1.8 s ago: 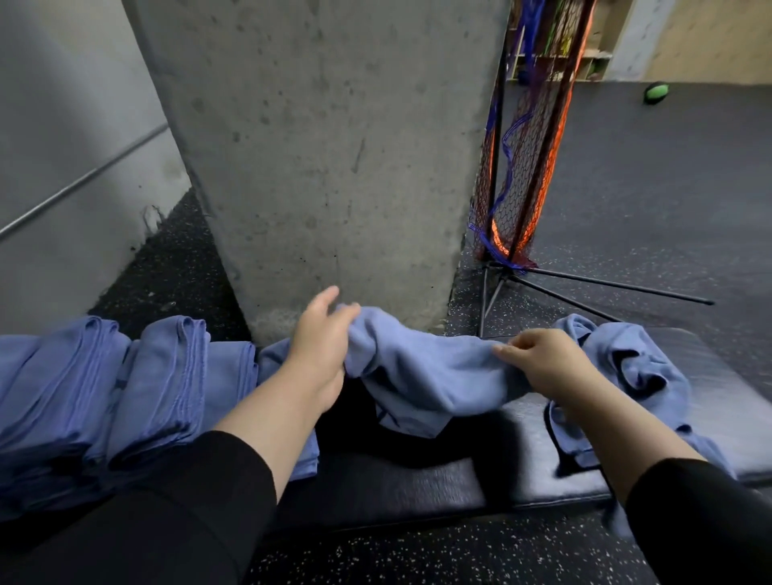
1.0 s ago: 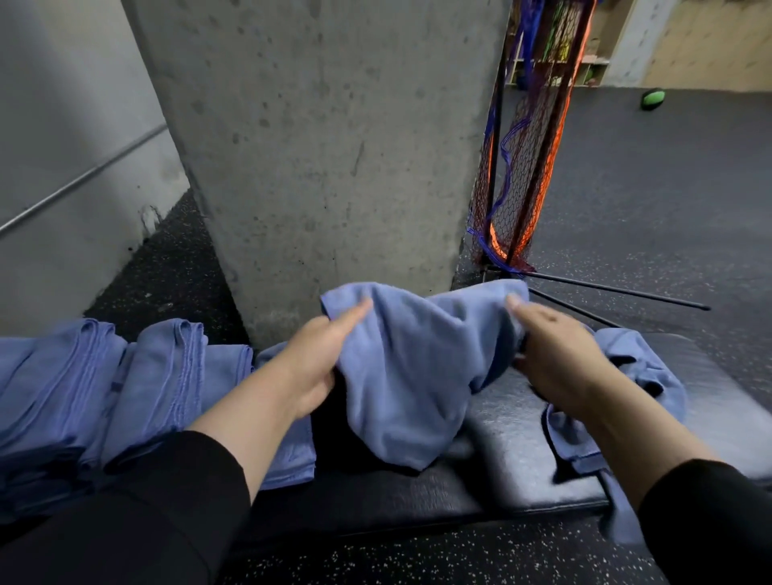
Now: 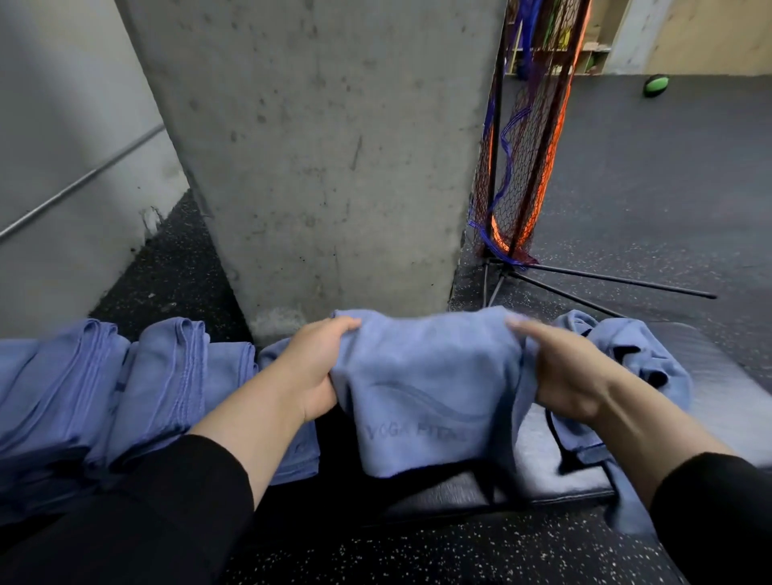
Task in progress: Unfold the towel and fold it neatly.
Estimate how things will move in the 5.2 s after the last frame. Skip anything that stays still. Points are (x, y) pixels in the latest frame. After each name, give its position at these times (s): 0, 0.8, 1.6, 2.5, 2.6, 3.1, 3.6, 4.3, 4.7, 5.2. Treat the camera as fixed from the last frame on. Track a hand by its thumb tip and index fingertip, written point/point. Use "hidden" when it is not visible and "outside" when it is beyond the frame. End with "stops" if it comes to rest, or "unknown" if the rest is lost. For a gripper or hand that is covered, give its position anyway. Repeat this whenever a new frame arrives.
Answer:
blue microfiber towel: (432, 386) (414, 369) (433, 427) (423, 407) (421, 402) (424, 392) (432, 421) (431, 422) (437, 424) (439, 455)
left hand: (362, 324)/(375, 329) (333, 325)/(345, 327) (417, 490)/(403, 471) (476, 494)/(452, 454) (458, 467)/(447, 457) (361, 409)/(378, 399) (376, 416)/(354, 442) (349, 346)/(355, 358) (361, 380)/(369, 386) (367, 453)/(367, 462)
right hand: (500, 329)/(477, 329) (506, 375)/(499, 365) (515, 448)/(519, 451) (504, 455)/(509, 454) (503, 434)/(507, 436) (519, 425)/(507, 417) (515, 426)/(547, 451) (490, 344)/(505, 375) (482, 358)/(501, 387) (505, 432)/(537, 456)

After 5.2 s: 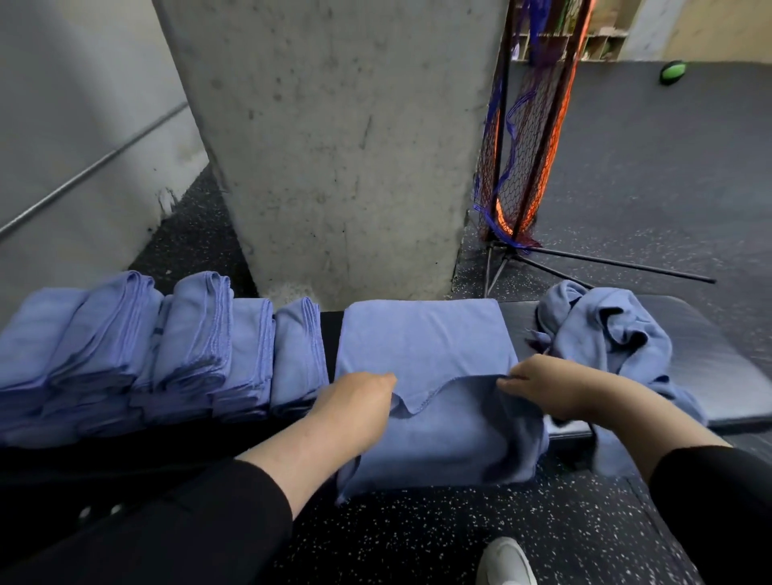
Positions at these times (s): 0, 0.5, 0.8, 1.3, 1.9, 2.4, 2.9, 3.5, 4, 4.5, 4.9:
blue microfiber towel: (437, 398) (441, 382) (438, 382) (435, 421) (435, 404) (439, 406) (440, 407) (434, 390) (449, 345) (494, 397) (502, 463)
left hand: (373, 398)/(373, 401) (355, 299)/(362, 314) (380, 309)/(383, 318) (376, 363)/(377, 368) (357, 318)/(361, 333) (357, 327)/(360, 333) (370, 339)/(366, 337) (352, 300)/(339, 298) (261, 206)/(252, 222) (174, 149)/(205, 162) (242, 250)/(282, 262)
right hand: (497, 380)/(524, 399) (496, 294)/(491, 315) (476, 313)/(484, 338) (488, 351)/(511, 368) (504, 320)/(512, 340) (494, 318)/(504, 330) (495, 347)/(500, 340) (526, 302)/(539, 305) (666, 202)/(737, 211) outside outside

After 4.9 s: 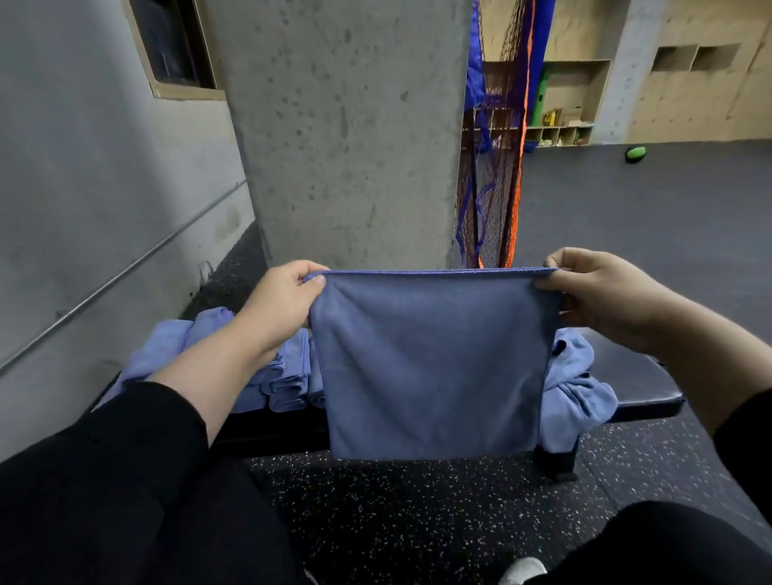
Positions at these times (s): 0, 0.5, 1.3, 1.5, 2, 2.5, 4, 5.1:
blue microfiber towel: (434, 364) (426, 367) (421, 363) (423, 366) (423, 355) (420, 360) (424, 383) (415, 380)
left hand: (318, 277)/(336, 281) (375, 296)/(376, 285) (426, 385)/(422, 376) (434, 396)/(426, 395) (387, 371)/(397, 374) (385, 380)/(374, 380) (405, 363)/(414, 361) (401, 369)/(398, 365)
right hand: (535, 281)/(549, 276) (466, 302)/(474, 286) (431, 388)/(432, 382) (437, 409)/(435, 401) (447, 399)/(446, 381) (485, 379)/(489, 384) (437, 372)/(440, 374) (421, 376)/(433, 362)

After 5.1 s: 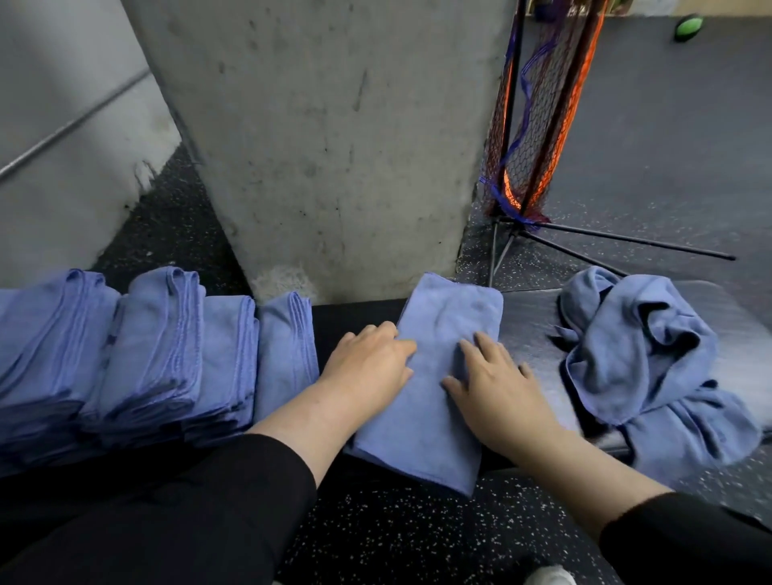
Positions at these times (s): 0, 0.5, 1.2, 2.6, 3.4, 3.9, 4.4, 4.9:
blue microfiber towel: (432, 380) (437, 368) (438, 368) (439, 391) (439, 380) (447, 393) (445, 382) (448, 342)
left hand: (410, 364)/(405, 353) (424, 408)/(427, 359) (427, 481)/(420, 424) (433, 387)/(419, 342) (443, 437)/(422, 384) (421, 378)/(403, 383) (434, 414)/(420, 347) (440, 373)/(421, 329)
right hand: (444, 377)/(461, 348) (450, 386)/(441, 362) (487, 429)/(486, 427) (445, 359)/(441, 336) (478, 421)/(464, 395) (473, 381)/(482, 373) (464, 413)/(457, 357) (470, 290)/(474, 285)

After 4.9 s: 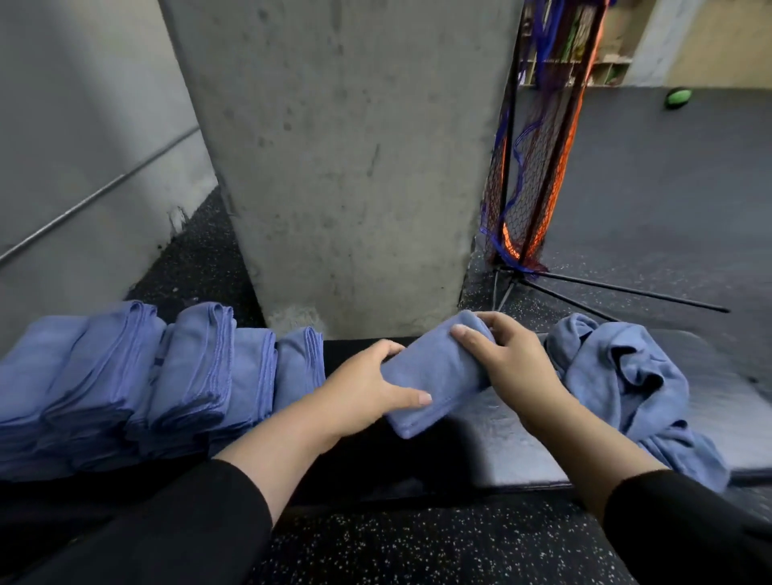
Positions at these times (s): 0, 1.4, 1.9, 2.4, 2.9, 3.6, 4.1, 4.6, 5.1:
blue microfiber towel: (437, 372) (156, 330) (137, 329) stops
blue microfiber towel: (627, 376) (627, 376) (627, 376) (627, 376) (604, 385) (591, 381) (432, 374) (415, 422) (419, 409)
left hand: (429, 398)/(415, 360) (92, 339)/(101, 339) (105, 307)/(111, 294) (401, 317)/(399, 307) (549, 367)/(531, 351) (531, 300)/(559, 326) (416, 285)/(422, 304) (422, 372)/(401, 392) (440, 319)/(442, 339)
right hand: (455, 328)/(460, 325) (164, 296)/(185, 295) (151, 265)/(160, 253) (470, 362)/(470, 361) (630, 388)/(662, 364) (522, 332)/(513, 342) (485, 379)/(485, 383) (440, 375)/(456, 383) (438, 342)/(445, 343)

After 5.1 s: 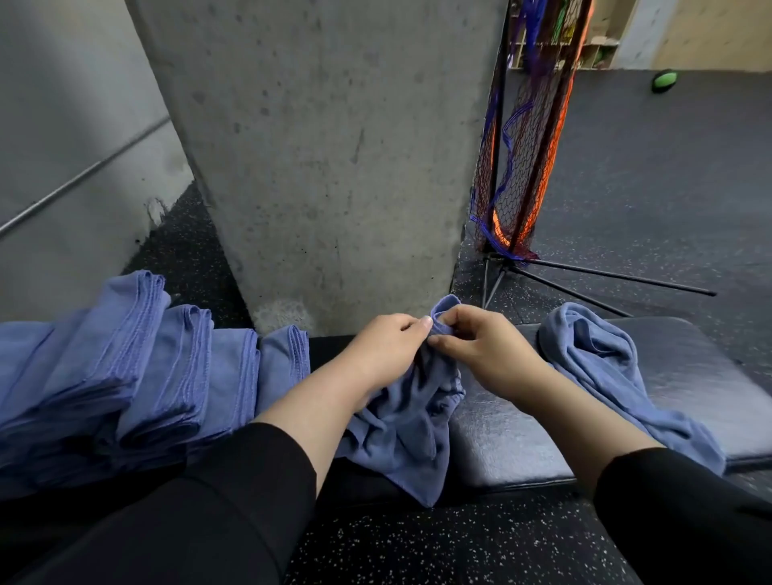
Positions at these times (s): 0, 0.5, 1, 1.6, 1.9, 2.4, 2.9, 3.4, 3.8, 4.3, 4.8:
blue microfiber towel: (410, 410) (407, 400) (409, 415) (404, 400) (405, 413) (390, 375) (397, 340) (437, 407) (421, 385) (430, 401) (445, 392)
left hand: (431, 315)/(433, 336) (386, 304)/(395, 313) (425, 318)/(422, 279) (376, 300)/(385, 300) (442, 308)/(440, 323) (340, 227)/(341, 263) (256, 200)/(262, 248) (344, 340)/(328, 357) (385, 345)/(377, 337) (394, 390)/(390, 392) (433, 435)/(414, 419)
right hand: (429, 340)/(436, 340) (447, 316)/(452, 331) (440, 306)/(444, 316) (463, 323)/(462, 327) (444, 314)/(447, 312) (455, 367)/(464, 371) (564, 253)/(561, 275) (528, 317)/(531, 342) (462, 352)/(472, 350) (437, 360)/(456, 370) (467, 322)/(470, 327)

